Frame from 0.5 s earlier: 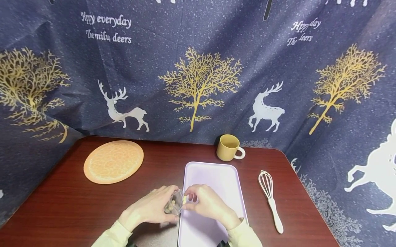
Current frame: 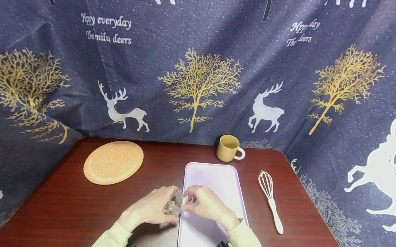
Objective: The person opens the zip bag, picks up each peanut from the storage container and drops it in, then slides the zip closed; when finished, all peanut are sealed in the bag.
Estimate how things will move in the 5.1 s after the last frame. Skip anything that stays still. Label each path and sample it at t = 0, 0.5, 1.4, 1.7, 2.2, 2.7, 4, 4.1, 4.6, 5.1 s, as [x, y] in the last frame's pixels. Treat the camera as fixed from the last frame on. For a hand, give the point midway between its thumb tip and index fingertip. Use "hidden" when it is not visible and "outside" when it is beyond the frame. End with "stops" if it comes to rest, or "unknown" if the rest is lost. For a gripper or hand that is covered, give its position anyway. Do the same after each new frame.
clear zip bag with peanuts: [171, 207] [171, 207] [172, 204] [172, 200] [171, 195] stops
pale peanut: [184, 201] [184, 201] [175, 200] hidden hidden hidden hidden hidden hidden hidden
left hand: [177, 206] [177, 207] [179, 205] [178, 200] [174, 190] [172, 187] [173, 184] [173, 185] [174, 186] [176, 185]
right hand: [181, 205] [181, 205] [184, 200] [185, 195] [177, 196] [175, 189] [179, 185] stops

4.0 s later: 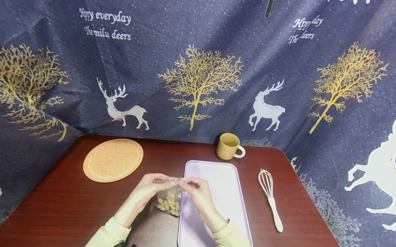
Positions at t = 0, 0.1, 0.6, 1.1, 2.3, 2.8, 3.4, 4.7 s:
left hand: [173, 183] [172, 183] [174, 184] [176, 183] [175, 181] [171, 180] [162, 176] [156, 172]
right hand: [179, 184] [178, 184] [178, 184] [178, 183] [178, 183] [179, 184] [180, 184] [179, 173]

